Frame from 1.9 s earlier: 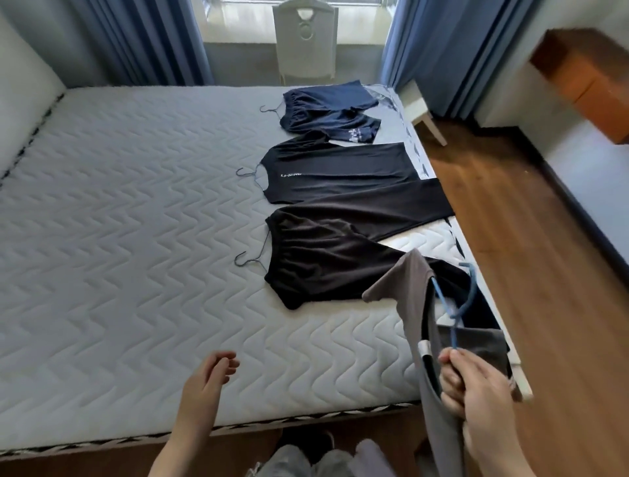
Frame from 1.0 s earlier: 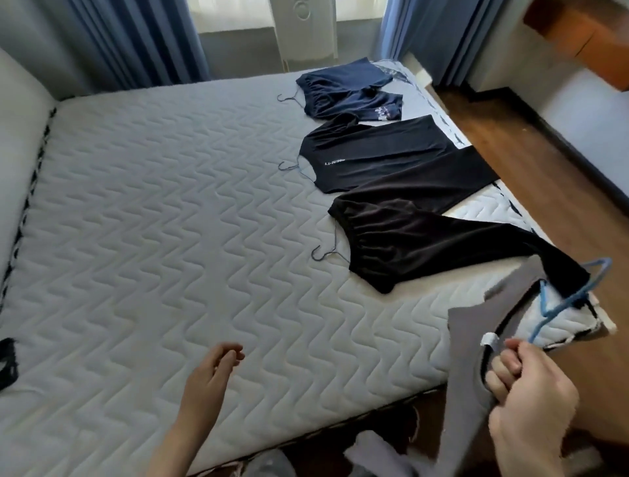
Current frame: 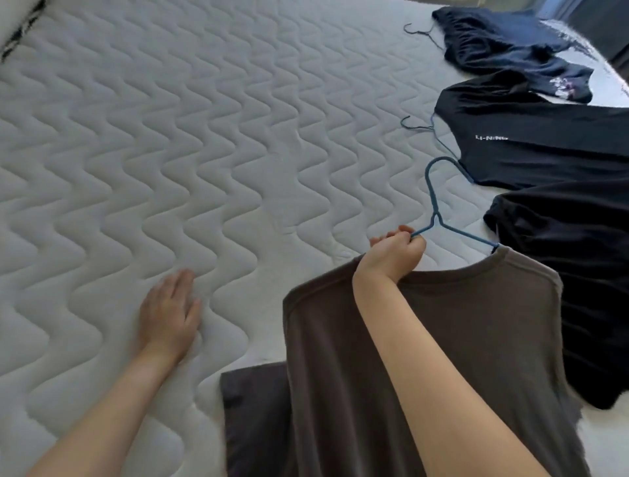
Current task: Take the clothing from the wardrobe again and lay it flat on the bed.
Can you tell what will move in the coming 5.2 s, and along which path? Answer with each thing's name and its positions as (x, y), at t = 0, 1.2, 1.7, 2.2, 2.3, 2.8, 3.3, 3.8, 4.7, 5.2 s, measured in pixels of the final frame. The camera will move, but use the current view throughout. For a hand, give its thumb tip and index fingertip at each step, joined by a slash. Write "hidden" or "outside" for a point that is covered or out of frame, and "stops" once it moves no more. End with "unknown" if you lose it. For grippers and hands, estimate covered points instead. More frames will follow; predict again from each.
gray T-shirt on a blue hanger: (432, 423) (372, 359) (400, 390) stops
left hand: (197, 298)/(188, 282) (202, 283)/(194, 258) (193, 252)/(204, 246) unknown
right hand: (403, 239)/(396, 228) (349, 187)/(347, 199) (531, 308)/(494, 311) unknown

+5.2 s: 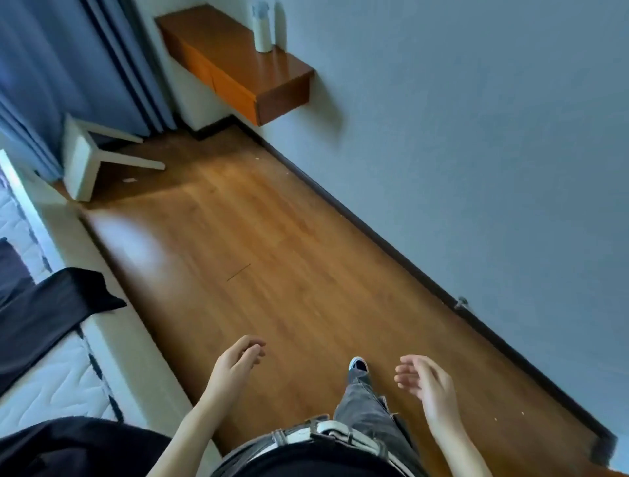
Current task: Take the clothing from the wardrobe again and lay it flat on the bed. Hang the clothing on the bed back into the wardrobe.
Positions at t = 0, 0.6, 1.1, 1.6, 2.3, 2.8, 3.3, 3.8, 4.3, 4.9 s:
black Li-Ning T-shirt on a blue hanger: (12, 270) (12, 270) (12, 270) (12, 270) (12, 270) (12, 270) (12, 270) outside outside outside
left hand: (256, 345)/(269, 346) (194, 335)/(203, 325) (49, 239)/(58, 230) (18, 245)/(17, 237) outside outside outside outside outside outside
right hand: (414, 363)/(400, 368) (261, 203)/(258, 213) (147, 155)/(146, 165) outside outside outside outside outside outside outside

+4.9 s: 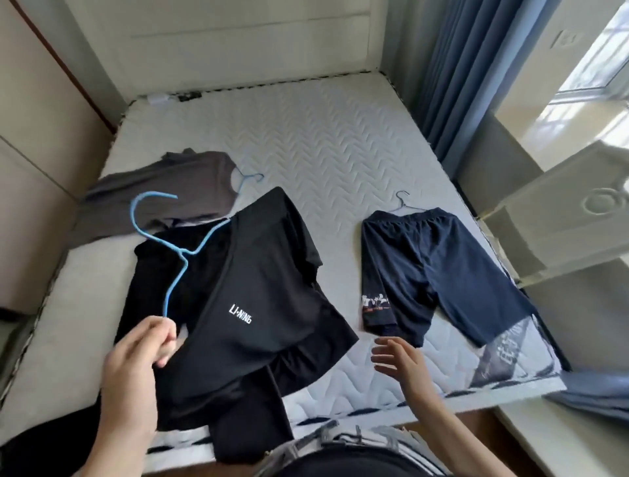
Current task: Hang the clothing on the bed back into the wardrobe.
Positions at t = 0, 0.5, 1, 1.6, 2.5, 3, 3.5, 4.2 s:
black Li-Ning T-shirt on a blue hanger: (260, 315) outside outside outside hidden hidden outside outside
right hand: (389, 346)/(374, 348) (396, 381)/(386, 394) outside outside outside outside outside outside

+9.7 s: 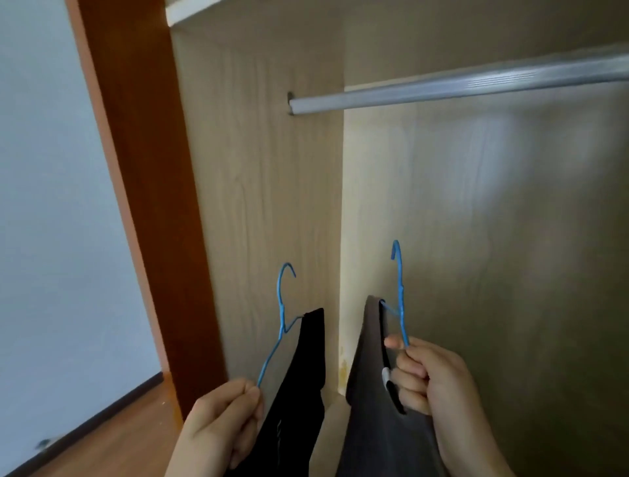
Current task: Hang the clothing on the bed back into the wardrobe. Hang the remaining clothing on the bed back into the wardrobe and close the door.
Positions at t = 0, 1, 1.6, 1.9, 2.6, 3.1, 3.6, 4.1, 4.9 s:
gray T-shirt on a blue hanger: (383, 433) (405, 261) (392, 267) (376, 264) (350, 273) (365, 354) (365, 354) hidden hidden
black Li-Ning T-shirt on a blue hanger: (293, 418) (326, 248) (322, 254) (318, 251) (300, 251) (289, 259) (289, 259) hidden hidden
left hand: (261, 387)/(256, 419) (326, 151)/(323, 156) (332, 151)/(330, 154) (324, 160)/(322, 164) (311, 163)/(309, 168) (278, 169)/(281, 168) outside unknown
right hand: (405, 350)/(383, 344) (416, 141)/(393, 136) (410, 149)/(388, 142) (388, 147)/(369, 142) (379, 161)/(360, 158) (340, 168)/(343, 148) outside outside outside

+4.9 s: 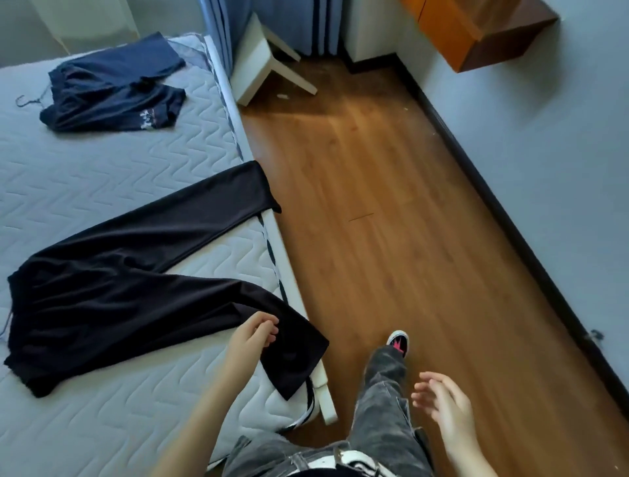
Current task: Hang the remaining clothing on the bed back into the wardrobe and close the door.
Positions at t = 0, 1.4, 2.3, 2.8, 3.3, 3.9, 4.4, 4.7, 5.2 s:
navy shorts on a purple hanger: (116, 87) (116, 87) (116, 87) (116, 87) (107, 105) (91, 31) outside outside (187, 20)
left hand: (268, 326)/(279, 327) (243, 116)/(250, 109) (135, 90)/(128, 93) (90, 141)/(88, 155) (99, 149)/(88, 158) (56, 107)/(62, 112) outside unknown
right hand: (431, 383)/(418, 381) (323, 57)/(320, 63) outside (47, 82)/(44, 83) (32, 101)/(32, 103) outside outside unknown

